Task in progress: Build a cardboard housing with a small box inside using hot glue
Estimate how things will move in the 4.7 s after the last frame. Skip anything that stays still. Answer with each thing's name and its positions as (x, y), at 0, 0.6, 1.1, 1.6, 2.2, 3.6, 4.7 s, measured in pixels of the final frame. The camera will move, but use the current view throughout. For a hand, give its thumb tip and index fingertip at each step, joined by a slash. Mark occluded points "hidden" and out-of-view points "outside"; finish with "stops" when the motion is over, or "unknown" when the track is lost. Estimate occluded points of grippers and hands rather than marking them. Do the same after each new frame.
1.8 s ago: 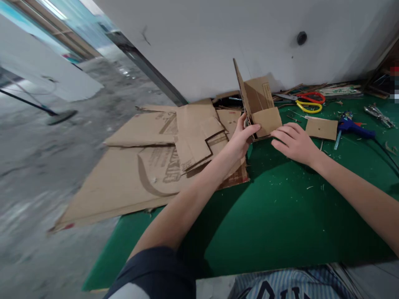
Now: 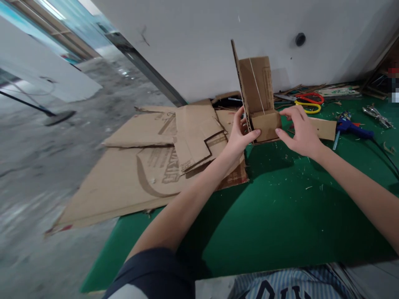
tall open cardboard housing: (252, 91) (268, 100) (272, 103) (268, 102) stops
small cardboard box with string: (266, 125) (276, 134) stops
left hand: (260, 132)/(248, 107) (268, 141)/(260, 112) (269, 143)/(261, 113) (268, 141)/(258, 112) (266, 144)/(257, 114) (265, 145)/(258, 116) (269, 148)/(259, 117)
right hand: (278, 128)/(279, 120) (276, 120)/(276, 123) stops

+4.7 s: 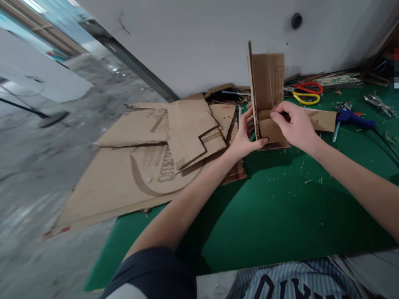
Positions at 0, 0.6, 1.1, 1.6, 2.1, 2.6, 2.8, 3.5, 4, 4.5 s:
small cardboard box with string: (272, 126) (272, 124) (277, 112) (274, 122) (271, 123) (269, 126) (270, 126) (269, 125) (269, 128) (270, 128)
left hand: (266, 143)/(254, 110) (266, 142)/(254, 110) (268, 148)/(256, 111) (267, 145)/(250, 107) (264, 140)/(236, 96) unknown
right hand: (270, 112)/(272, 119) (270, 108)/(270, 116) (274, 96)/(273, 104) (274, 105)/(277, 113) (273, 118)/(277, 125) (269, 124)/(273, 132) (269, 124)/(272, 132) (270, 125)/(273, 133) (273, 126)/(275, 133) (273, 124)/(273, 129)

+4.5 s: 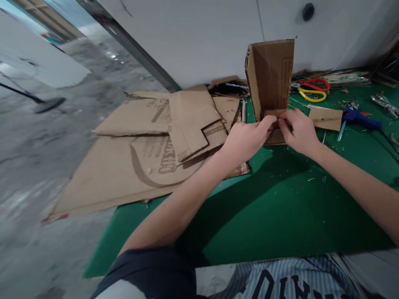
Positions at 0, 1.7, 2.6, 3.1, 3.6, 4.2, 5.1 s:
tall open cardboard housing: (271, 86) (272, 85) (274, 90) (274, 90) (278, 99) (282, 94) (282, 95)
left hand: (266, 129)/(269, 125) (274, 133)/(269, 102) (278, 115)/(274, 98) (274, 112)/(272, 101) (269, 143)/(275, 101) (265, 144)/(282, 128) (265, 148)/(280, 112)
right hand: (278, 120)/(278, 125) (275, 122)/(280, 128) (278, 101)/(279, 113) (277, 102)/(282, 114) (280, 105)/(284, 111) (279, 98)/(285, 110) (276, 105)/(288, 115)

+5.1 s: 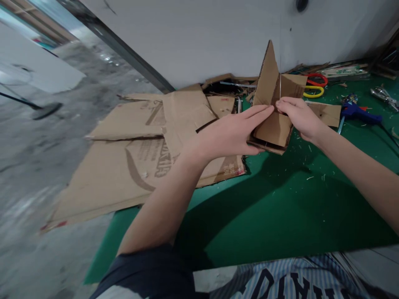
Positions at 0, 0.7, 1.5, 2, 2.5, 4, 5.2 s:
tall open cardboard housing: (276, 91) (276, 91) (277, 107) (280, 103) (287, 88) (282, 91) (283, 91)
left hand: (262, 147)/(276, 109) (259, 148)/(273, 114) (267, 152)/(281, 108) (263, 148)/(279, 114) (270, 145)/(276, 113) (269, 146)/(274, 108) (270, 153)/(277, 111)
right hand: (272, 102)/(284, 112) (270, 104)/(282, 116) (274, 98)/(282, 110) (264, 110)/(273, 121) (275, 110)/(267, 111) (276, 106)/(272, 119) (276, 109)/(283, 114)

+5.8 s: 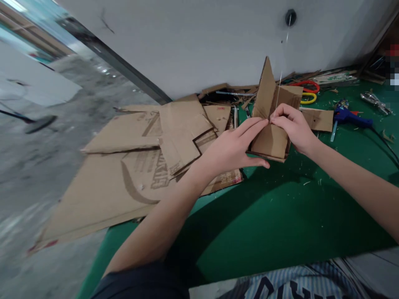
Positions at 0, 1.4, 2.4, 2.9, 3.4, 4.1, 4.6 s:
small cardboard box with string: (271, 139) (272, 139) (272, 131) (272, 128) (272, 130) stops
left hand: (271, 169)/(268, 121) (276, 159)/(267, 129) (266, 150)/(267, 149) (264, 150)/(267, 149) (260, 152)/(272, 148) (264, 155)/(269, 152) (263, 156)/(267, 153)

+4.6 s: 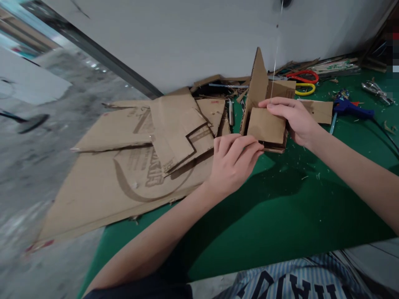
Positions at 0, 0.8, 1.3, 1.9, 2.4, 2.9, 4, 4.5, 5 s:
tall open cardboard housing: (264, 93) (271, 86) (269, 85) (263, 81) (264, 83) (258, 82) (269, 77) (275, 76) (270, 83)
small cardboard box with string: (267, 126) (259, 125) (258, 128) (259, 133) (263, 135) (261, 135) (260, 127) stops
left hand: (259, 151)/(263, 148) (250, 149)/(252, 145) (250, 149)/(253, 146) (252, 151)/(257, 148) (258, 157)/(259, 152) (261, 154)/(260, 147) (253, 144)/(255, 139) (253, 143)/(249, 137) (254, 145)/(247, 141)
right hand: (263, 105)/(255, 108) (255, 110)/(252, 109) (254, 113)/(248, 112) (252, 112)/(257, 118) (255, 114)/(257, 122) (246, 114)/(255, 127) (248, 96)/(260, 112) (259, 91)/(262, 100) (255, 121)/(254, 108)

